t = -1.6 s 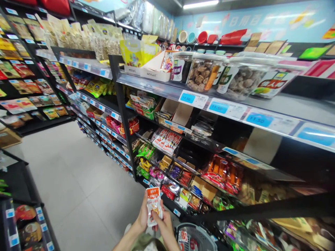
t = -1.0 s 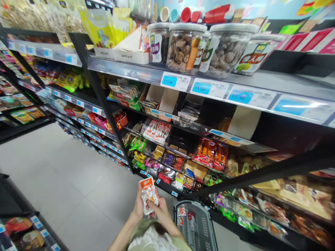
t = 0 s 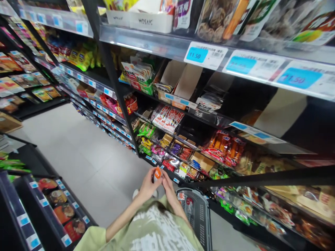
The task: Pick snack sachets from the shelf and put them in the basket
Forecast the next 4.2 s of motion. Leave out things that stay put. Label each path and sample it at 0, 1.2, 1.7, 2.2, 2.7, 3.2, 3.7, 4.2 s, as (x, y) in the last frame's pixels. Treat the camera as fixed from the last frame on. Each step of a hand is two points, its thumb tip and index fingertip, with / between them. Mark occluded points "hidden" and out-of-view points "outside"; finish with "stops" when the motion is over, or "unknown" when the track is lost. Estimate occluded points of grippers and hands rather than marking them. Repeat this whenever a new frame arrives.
small white snack sachet with red-orange top: (158, 174) (167, 178) (170, 178) (167, 187) (167, 186) (167, 183) (167, 178) (164, 176)
left hand: (161, 177)/(158, 168) (166, 186)/(164, 171) (166, 184)/(169, 187) (169, 197)/(168, 197) (168, 197)/(167, 196) (168, 200)/(169, 183) (161, 187)/(169, 180) (161, 177)/(164, 172)
right hand: (165, 177)/(160, 171) (173, 174)/(171, 176) (177, 177)/(174, 168) (171, 174)/(172, 171) (171, 173)/(171, 170) (174, 172)/(175, 170) stops

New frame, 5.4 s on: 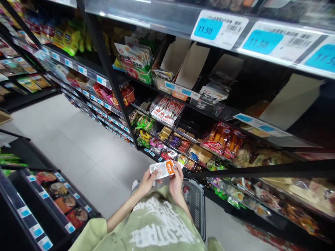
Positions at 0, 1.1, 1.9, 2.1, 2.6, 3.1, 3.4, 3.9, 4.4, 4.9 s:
small white snack sachet with red-orange top: (162, 169) (163, 171) (162, 172) (159, 169) (159, 172) (160, 171) (163, 178) (189, 148) hidden hidden
left hand: (158, 170)/(160, 168) (161, 178)/(159, 169) (157, 175)/(159, 174) (156, 173)/(156, 172) (159, 179)/(158, 173) (160, 179)/(160, 173) (160, 182)/(161, 178) (156, 178)/(159, 175) (156, 184)/(160, 181) (152, 183)/(156, 181)
right hand: (173, 167)/(174, 162) (174, 169)/(174, 166) (175, 169)/(173, 166) (173, 168)/(177, 163) (167, 169)/(166, 168) (167, 169)/(167, 168) (166, 173)/(164, 171) (191, 154)/(188, 150) (191, 146)/(188, 144) (186, 141)/(187, 142)

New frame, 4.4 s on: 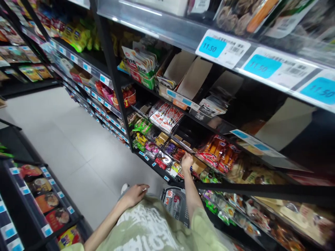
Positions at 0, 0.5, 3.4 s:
left hand: (147, 191)/(151, 188) (143, 190)/(147, 187) outside
right hand: (186, 154)/(183, 152) (182, 149)/(183, 150) outside

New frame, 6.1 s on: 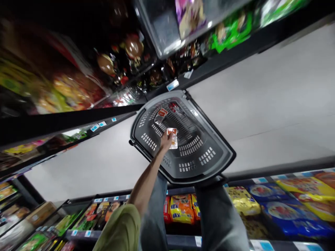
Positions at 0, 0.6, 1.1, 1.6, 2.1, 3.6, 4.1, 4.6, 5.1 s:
white snack sachet with orange top: (172, 138) (183, 188) outside hidden hidden hidden hidden hidden hidden
left hand: (173, 133)/(170, 131) (178, 175)/(179, 178) unknown

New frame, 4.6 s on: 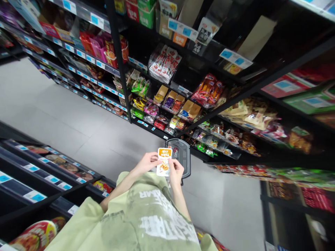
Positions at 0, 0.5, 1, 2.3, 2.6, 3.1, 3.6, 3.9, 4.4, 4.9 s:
left hand: (164, 162)/(163, 158) (166, 163)/(164, 161) (164, 159)/(161, 155) (163, 159)/(161, 163) (162, 159)/(160, 164) (161, 159)/(160, 160) (159, 155)/(155, 161) (160, 156)/(157, 161) (159, 154)/(161, 160) (158, 154)/(159, 160)
right hand: (169, 160)/(167, 163) (171, 159)/(169, 162) (173, 159)/(169, 160) (175, 160)/(169, 166) (173, 160)/(167, 166) (172, 161)/(167, 166) (169, 163)/(165, 171) (170, 161)/(164, 166) (168, 162)/(162, 167) (167, 162)/(162, 168)

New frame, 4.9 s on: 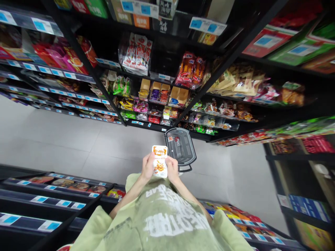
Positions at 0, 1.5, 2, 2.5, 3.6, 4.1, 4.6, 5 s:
white snack sachet with orange top: (160, 161) (160, 162) (161, 162) (160, 162) (162, 153) (155, 152) stops
left hand: (154, 152)/(158, 158) (153, 153)/(159, 157) (155, 153)/(160, 156) (154, 152)/(159, 157) (164, 160)/(165, 153) (149, 148)/(160, 147) stops
right hand: (166, 158)/(162, 165) (165, 159)/(162, 165) (166, 159)/(165, 166) (166, 159)/(165, 166) (162, 159)/(160, 164) (161, 157)/(160, 150) stops

